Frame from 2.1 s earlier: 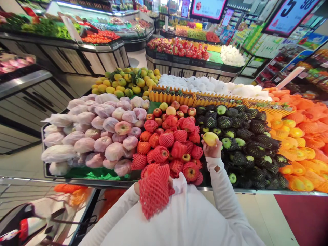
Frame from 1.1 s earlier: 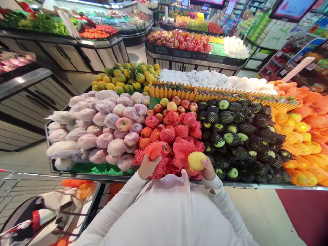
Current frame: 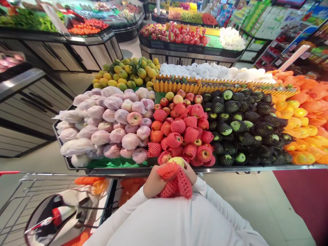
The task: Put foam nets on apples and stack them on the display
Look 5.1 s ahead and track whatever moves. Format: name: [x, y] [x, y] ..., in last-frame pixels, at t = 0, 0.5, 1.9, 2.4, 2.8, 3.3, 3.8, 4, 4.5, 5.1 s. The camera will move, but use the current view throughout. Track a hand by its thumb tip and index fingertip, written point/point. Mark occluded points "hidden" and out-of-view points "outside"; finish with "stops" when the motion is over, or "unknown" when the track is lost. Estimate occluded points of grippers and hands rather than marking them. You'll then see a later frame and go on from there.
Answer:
yellow apple: [198, 161] [184, 175] [245, 160] [243, 149] [229, 138] [204, 135] [199, 124] stops
bunch of red foam nets: [168, 174] [165, 165] hidden [208, 171] [203, 168] [176, 174] [158, 155] [161, 143] [159, 125] [157, 109]
red foam net: [183, 183] [179, 194] [241, 154] [243, 147] [227, 139] [203, 136] [198, 122] stops
red foam net: hidden hidden hidden hidden hidden hidden [173, 153] [190, 137] [200, 135] [200, 136]
left hand: [174, 174]/[174, 178] [173, 171]/[179, 172] unknown

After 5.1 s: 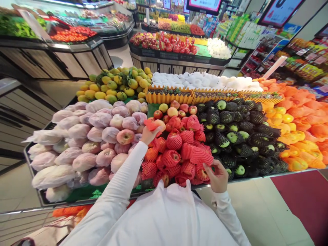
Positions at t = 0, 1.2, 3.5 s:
bunch of red foam nets: [151, 125] [175, 173] [171, 173]
red foam net: [199, 155] [192, 197] [188, 184]
red-yellow apple: [159, 126] [187, 168] [189, 184]
left hand: [161, 127]/[159, 127] [180, 168]/[192, 169] [181, 168]/[178, 164]
right hand: [204, 165]/[208, 166] [208, 184]/[202, 177] [197, 202]/[182, 176]

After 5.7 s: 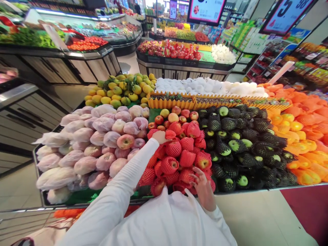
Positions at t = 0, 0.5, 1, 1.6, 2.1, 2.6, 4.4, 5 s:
bunch of red foam nets: hidden [157, 124] [162, 130] [170, 139] [169, 136] [166, 135] hidden [182, 190]
red-yellow apple: hidden hidden hidden hidden hidden hidden [207, 226] [208, 195]
red foam net: hidden hidden hidden hidden hidden hidden [200, 208] [204, 184]
right hand: [208, 179]/[197, 170] [208, 180]/[196, 172] [200, 176]/[191, 170] [194, 174]/[186, 168] [195, 181]/[186, 174] [194, 181]/[185, 174] [203, 203]/[191, 174] [200, 182]/[193, 169]

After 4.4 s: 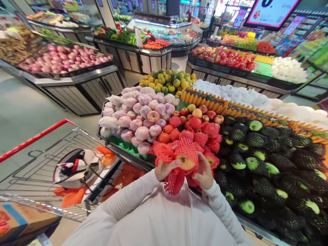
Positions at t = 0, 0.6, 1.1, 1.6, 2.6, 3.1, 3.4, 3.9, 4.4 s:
bunch of red foam nets: hidden [179, 161] [171, 151] [173, 149] [179, 147] [173, 151] [174, 148] hidden hidden
red-yellow apple: [186, 162] [197, 161] [193, 155] [202, 150] [195, 136] [190, 135] [191, 130] [186, 122] [185, 121]
red foam net: [186, 150] [198, 151] [195, 147] [201, 148] [192, 133] [190, 134] [191, 129] [186, 122] [185, 121]
right hand: [191, 176]/[192, 153] [197, 165]/[196, 155] [201, 163]/[195, 152] [196, 160]/[206, 152] [196, 151]/[196, 145] [192, 150]/[192, 141] [192, 148]/[195, 138] [216, 150]/[222, 140] [216, 149]/[222, 141]

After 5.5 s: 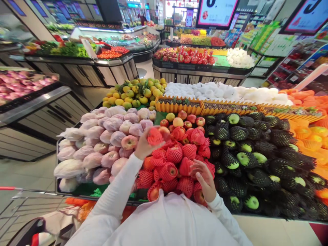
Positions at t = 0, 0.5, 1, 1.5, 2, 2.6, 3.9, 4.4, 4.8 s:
red-orange apple: [163, 134] [197, 201] [204, 235] [236, 216] [247, 220] [253, 218] [200, 216] [177, 207] [158, 156]
red foam net: [154, 137] [176, 198] [187, 209] [202, 201] [218, 198] [225, 206] [195, 215] [175, 207] [158, 160]
left hand: [165, 142]/[159, 129] [187, 206]/[185, 181] [193, 218]/[187, 187] [193, 202]/[189, 200] [216, 194]/[209, 179] [230, 217]/[215, 182] [189, 212]/[190, 197] [176, 231]/[186, 192] [165, 165]/[162, 145]
right hand: [197, 173]/[195, 162] [197, 203]/[194, 190] outside/[195, 212] [242, 220]/[223, 196] [238, 231]/[233, 200] [239, 224]/[238, 196] [191, 223]/[200, 197] [172, 215]/[179, 191] [168, 189]/[178, 171]

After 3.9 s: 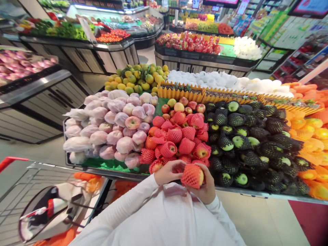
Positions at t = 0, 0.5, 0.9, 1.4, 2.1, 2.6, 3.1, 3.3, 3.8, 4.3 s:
red-orange apple: [195, 176] [176, 172] [161, 132] [161, 110] [158, 111] stops
red foam net: [191, 176] [175, 173] [161, 135] [161, 111] [157, 112] stops
yellow blushed apple: [166, 117] [166, 117] [166, 117] [166, 117] [165, 108] [159, 105] [152, 140] [154, 146] [154, 152] [177, 160]
red foam net: [160, 137] [160, 137] [160, 137] [160, 137] [160, 137] [160, 137] [172, 146] [170, 152] [169, 168] [198, 165]
left hand: [186, 175]/[187, 166] [174, 192]/[184, 162] [166, 140]/[164, 123] [164, 116]/[161, 109] [167, 120]/[168, 116] [157, 105]/[157, 103] [149, 143]/[154, 135] [152, 152]/[158, 140] [147, 151]/[157, 150] [174, 163]/[179, 156]
right hand: [187, 185]/[196, 165] [170, 181]/[177, 164] [169, 158]/[177, 145] [177, 154]/[184, 146] [170, 158]/[171, 151] [156, 151]/[159, 145] [169, 146]/[174, 142] [167, 156]/[172, 147] [170, 169]/[179, 160] [199, 171]/[195, 164]

